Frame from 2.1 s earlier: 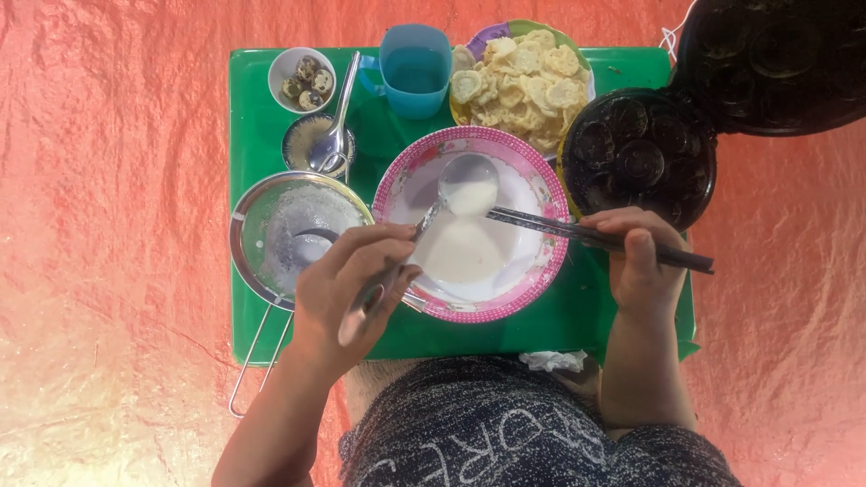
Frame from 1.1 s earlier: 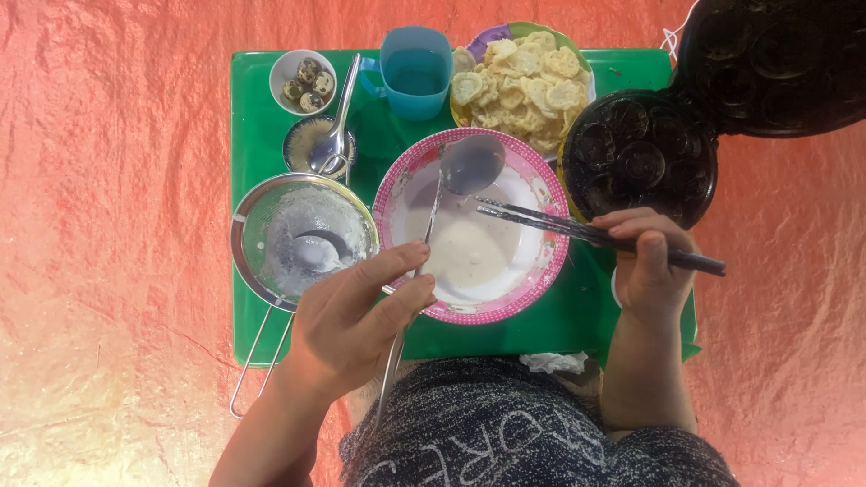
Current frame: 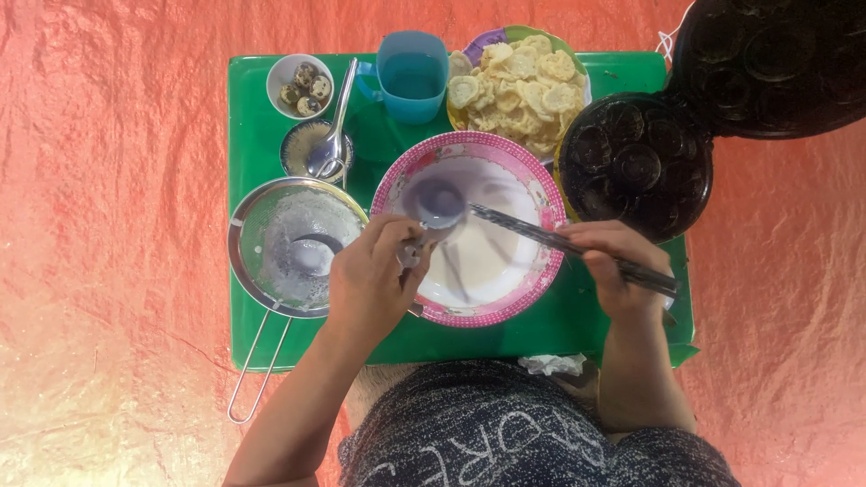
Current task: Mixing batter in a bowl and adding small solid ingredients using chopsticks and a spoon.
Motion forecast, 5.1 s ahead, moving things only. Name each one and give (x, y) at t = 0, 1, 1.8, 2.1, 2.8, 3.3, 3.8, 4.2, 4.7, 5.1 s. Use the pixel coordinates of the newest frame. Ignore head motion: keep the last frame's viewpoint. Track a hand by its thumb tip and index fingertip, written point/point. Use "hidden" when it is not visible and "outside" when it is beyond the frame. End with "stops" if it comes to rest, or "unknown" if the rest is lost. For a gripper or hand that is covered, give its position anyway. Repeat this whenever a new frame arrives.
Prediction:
metal ladle: (428, 221) (451, 248) (458, 273) (422, 251) (417, 248) (437, 233) (458, 202) (470, 266) (443, 217) (434, 197)
pair of black chopsticks: (574, 248) (570, 266) (571, 280) (504, 264) (516, 276) (571, 252) (593, 242) (599, 241) (599, 239) (612, 244)
left hand: (429, 242)/(415, 235) (442, 252)/(433, 253) (446, 260)/(438, 253) (427, 255)/(419, 251) (427, 269)/(426, 260) (447, 240)/(439, 231) (473, 255)/(470, 247) (442, 258)/(435, 248) (413, 264)/(404, 249) (416, 270)/(411, 252)
right hand: (584, 248)/(568, 241) (555, 258)/(544, 251) (573, 273)/(555, 268) (495, 269)/(488, 265) (505, 278)/(496, 272) (561, 248)/(557, 239) (590, 237)/(587, 229) (613, 236)/(604, 231) (618, 234)/(604, 229) (667, 262)/(628, 247)

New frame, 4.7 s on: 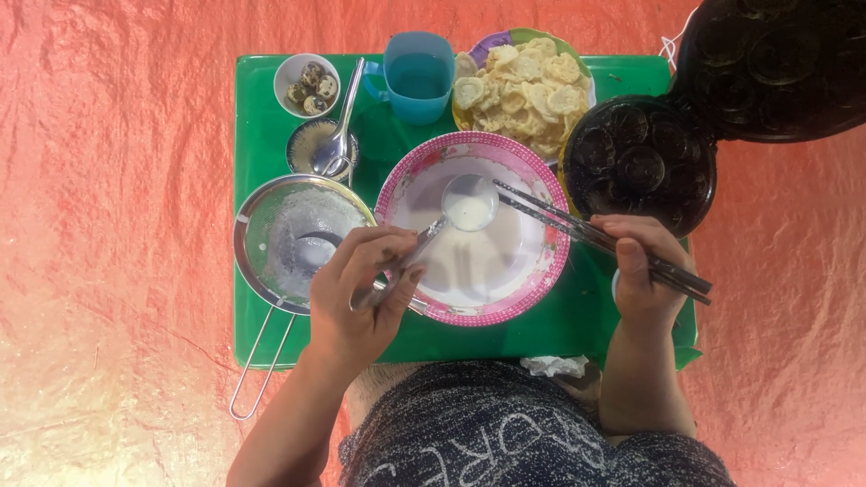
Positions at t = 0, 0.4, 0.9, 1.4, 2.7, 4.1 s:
metal ladle: (449, 216) (441, 197) (450, 194) (454, 193) (440, 255) (440, 216)
pair of black chopsticks: (602, 241) (615, 246) (587, 250) (591, 246) (566, 274) (526, 248)
left hand: (420, 263)/(410, 248) (422, 269)/(418, 251) (439, 278)/(440, 263) (454, 294)/(468, 286) (453, 294)/(443, 285) (451, 255)/(444, 241)
right hand: (622, 236)/(608, 231) (671, 264)/(631, 250) (630, 263)/(595, 249) (623, 253)/(591, 240) (554, 271)/(545, 260) (506, 252)/(502, 244)

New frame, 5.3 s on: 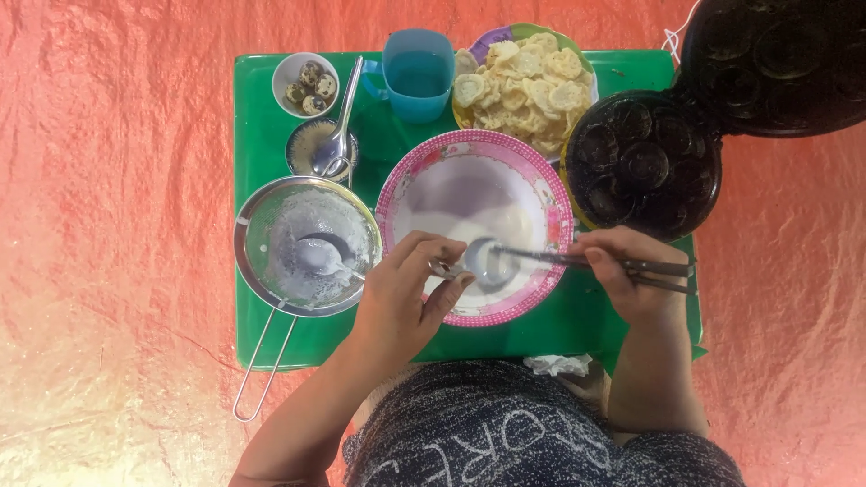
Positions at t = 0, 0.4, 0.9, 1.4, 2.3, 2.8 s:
metal ladle: (470, 265) (442, 201) (475, 267) (429, 237) (433, 185) (436, 237)
pair of black chopsticks: (593, 265) (534, 239) (593, 269) (593, 246) (601, 245) (515, 276)
left hand: (467, 270)/(462, 247) (459, 265)/(466, 246) (463, 292)/(461, 271) (418, 284)/(422, 262) (433, 316)/(437, 303) (475, 307)/(471, 302)
right hand: (587, 246)/(578, 245) (515, 245)/(513, 238) (588, 253)/(581, 244) (607, 240)/(597, 232) (625, 237)/(613, 232) (499, 306)/(498, 292)

